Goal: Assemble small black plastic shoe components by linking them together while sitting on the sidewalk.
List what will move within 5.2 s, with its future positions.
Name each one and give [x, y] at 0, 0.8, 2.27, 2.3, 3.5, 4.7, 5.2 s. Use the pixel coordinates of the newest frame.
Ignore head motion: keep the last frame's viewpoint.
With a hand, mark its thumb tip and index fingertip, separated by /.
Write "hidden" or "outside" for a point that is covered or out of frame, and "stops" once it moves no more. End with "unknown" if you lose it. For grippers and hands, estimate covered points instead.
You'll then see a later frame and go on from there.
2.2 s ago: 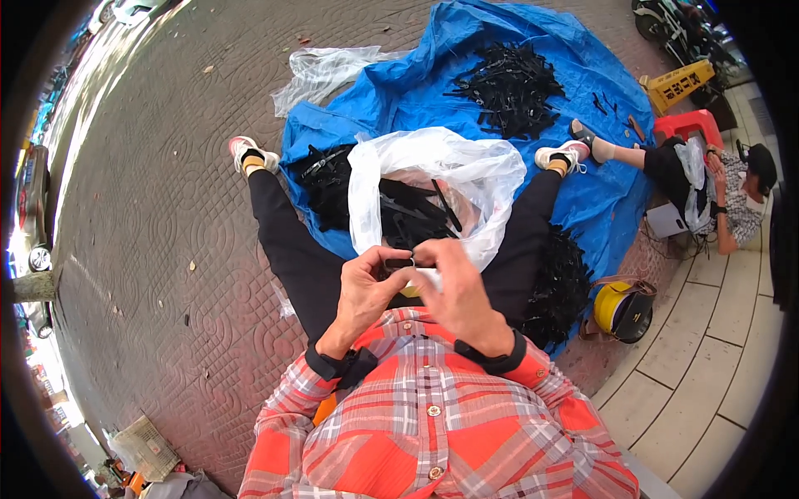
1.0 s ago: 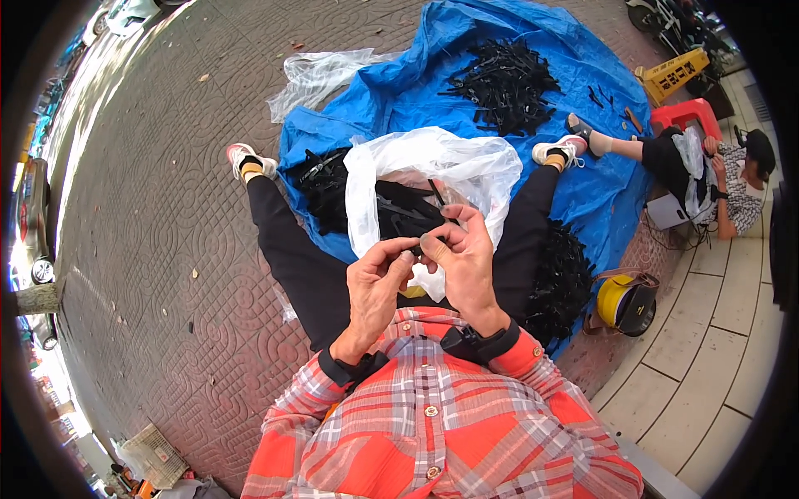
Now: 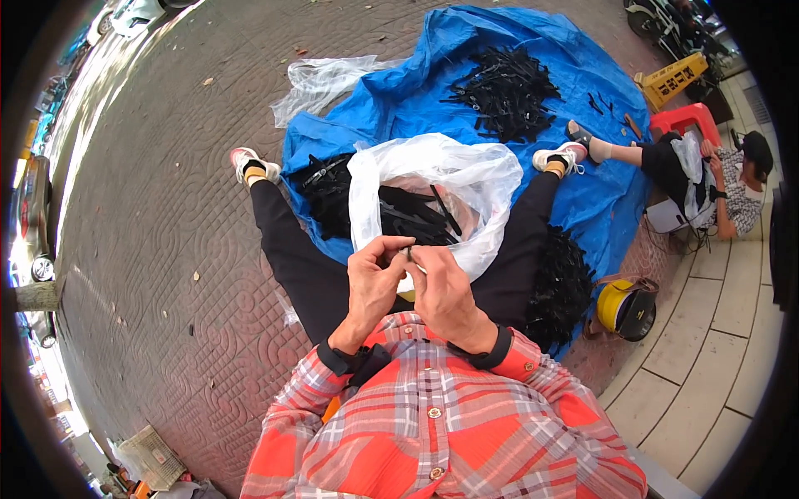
black plastic strap: [408, 253] [412, 276] [422, 273] [422, 273] [486, 243] [420, 268] hidden
small metal buckle: [409, 253] [413, 277] [425, 273] [424, 273] hidden [423, 266] hidden
left hand: [405, 254]/[412, 243] [407, 276]/[412, 269] [426, 281]/[425, 269] [425, 281]/[423, 269] [482, 269]/[481, 255] [412, 272]/[409, 266] [308, 203]/[311, 206]
right hand: [414, 269]/[422, 249] [423, 280]/[417, 251] [435, 269]/[440, 245] [434, 269]/[439, 245] [481, 259]/[483, 234] [423, 275]/[431, 255] [433, 277]/[431, 268]

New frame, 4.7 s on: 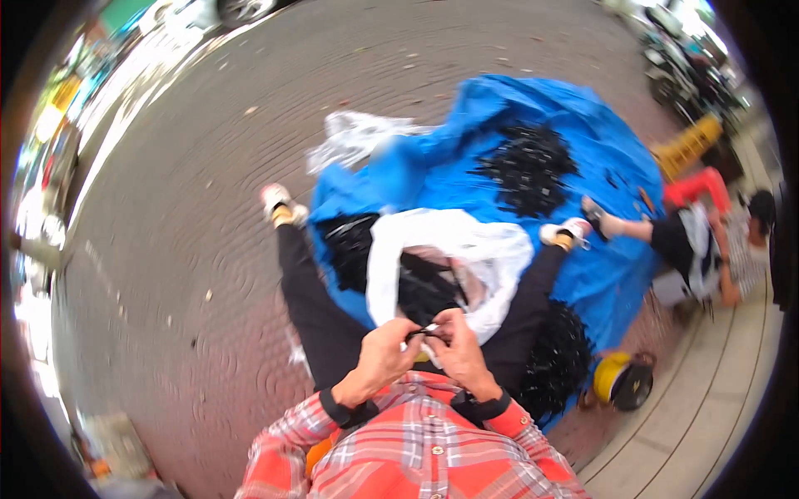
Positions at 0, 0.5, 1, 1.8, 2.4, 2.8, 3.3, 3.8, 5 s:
black plastic strap: hidden hidden hidden [417, 332] [419, 324] [439, 326] [420, 327] [420, 343] [419, 318]
small metal buckle: hidden hidden hidden hidden [374, 328] [418, 308] [409, 316] [414, 341] hidden
left hand: [416, 335]/[414, 329] [327, 258]/[329, 262] [337, 318]/[342, 312] [403, 339]/[402, 345] [373, 324]/[381, 321] [414, 309]/[418, 295] [404, 319]/[411, 305] [411, 337]/[416, 327] [417, 332]/[412, 321]
right hand: [427, 338]/[436, 322] [435, 341]/[434, 333] [451, 278]/[452, 266] [428, 333]/[425, 321] [420, 337]/[416, 319] [440, 335]/[431, 326] [429, 339]/[422, 331] [431, 345]/[423, 341] [416, 327]/[429, 315]

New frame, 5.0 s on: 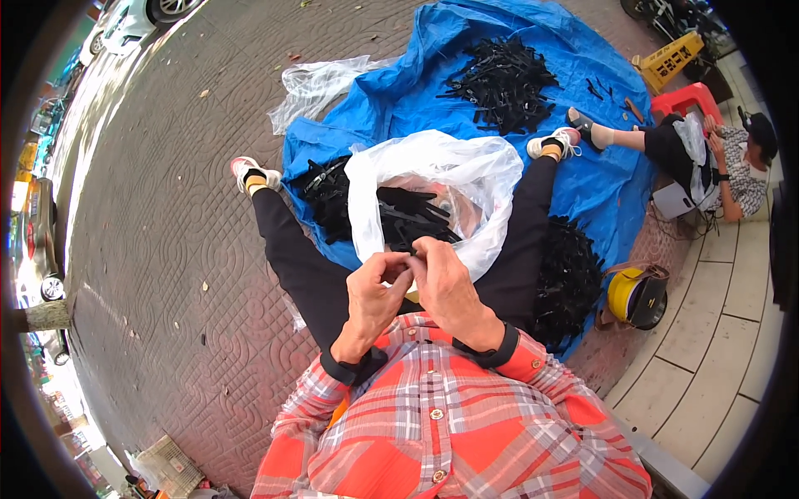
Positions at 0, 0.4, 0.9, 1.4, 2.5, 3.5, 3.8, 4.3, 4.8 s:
left hand: [412, 269]/[404, 258] [412, 265]/[404, 254] [414, 259]/[418, 251] [412, 264]/[418, 256] [409, 253]/[418, 246] [407, 286]/[416, 275] [403, 276]/[408, 270] [396, 270]/[408, 266] [431, 274]/[434, 274]
right hand: [409, 264]/[421, 248] [415, 252]/[432, 227] [425, 246]/[440, 220] [428, 248]/[435, 232] [417, 257]/[416, 236] [413, 274]/[407, 250] [410, 271]/[405, 250] [406, 258]/[406, 243] [416, 252]/[425, 234]

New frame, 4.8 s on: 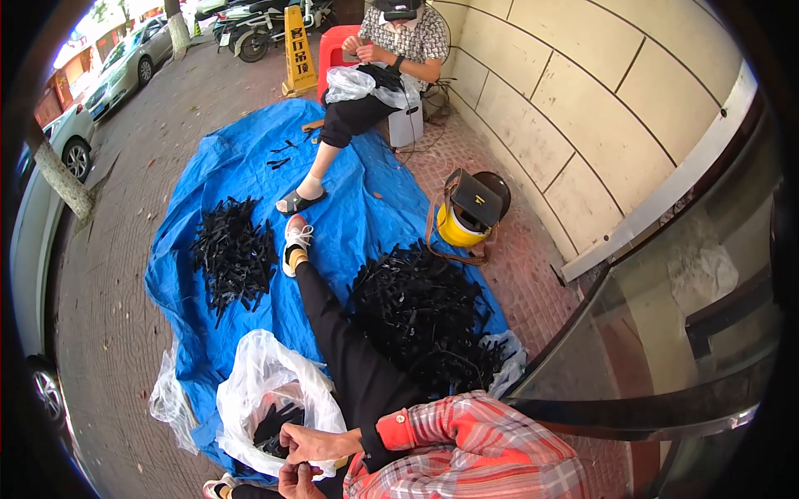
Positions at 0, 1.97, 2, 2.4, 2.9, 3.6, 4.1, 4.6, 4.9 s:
black plastic strap: hidden [288, 458] [288, 458] [294, 463] [300, 469] [297, 468] [298, 462] [300, 465] [304, 467]
right hand: [290, 460]/[284, 444] [293, 470]/[288, 457] [294, 470]/[288, 457] [311, 472]/[289, 461] [307, 466]/[291, 449] [311, 464]/[295, 450] [307, 462]/[291, 451] [313, 466]/[293, 452] [310, 464]/[290, 446]

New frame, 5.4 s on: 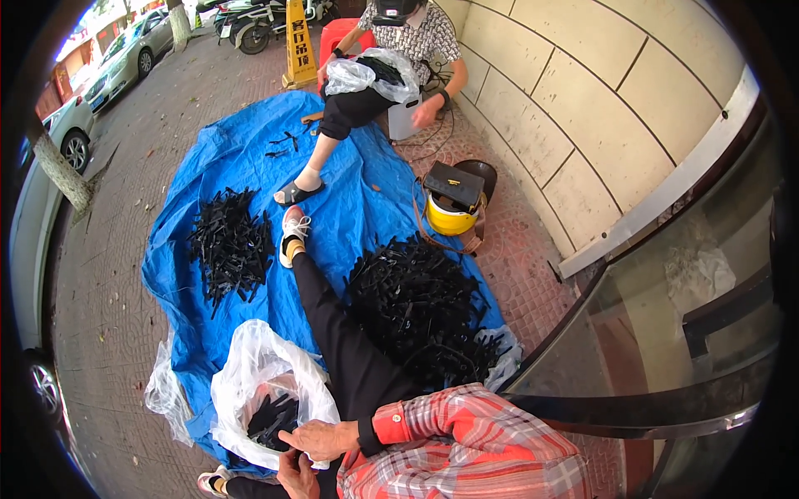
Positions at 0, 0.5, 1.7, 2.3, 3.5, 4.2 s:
left hand: [301, 455]/[298, 450] [293, 468]/[297, 467] [248, 453]/[249, 450] [245, 458]/[252, 463] unknown
right hand: [309, 453]/[286, 435] [300, 462]/[284, 449] [355, 324]/[359, 328] [362, 326]/[364, 329] [341, 351]/[342, 353] [346, 358]/[347, 356]

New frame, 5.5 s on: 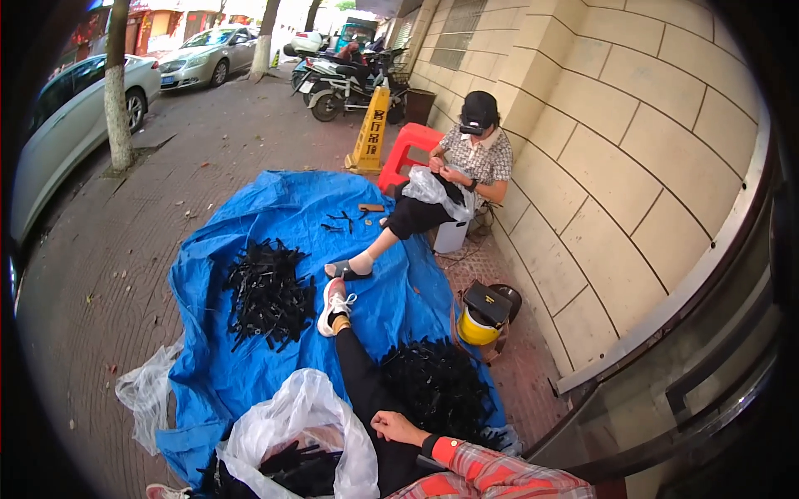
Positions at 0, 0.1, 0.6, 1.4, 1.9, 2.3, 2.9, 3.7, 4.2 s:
right hand: [374, 424]/[375, 425] [375, 424]/[376, 426] [387, 420]/[385, 419] [383, 417]/[381, 418] [376, 417]/[377, 416] [378, 409]/[378, 408] [383, 405]/[385, 405] [376, 413]/[379, 412] [378, 410]/[379, 410]

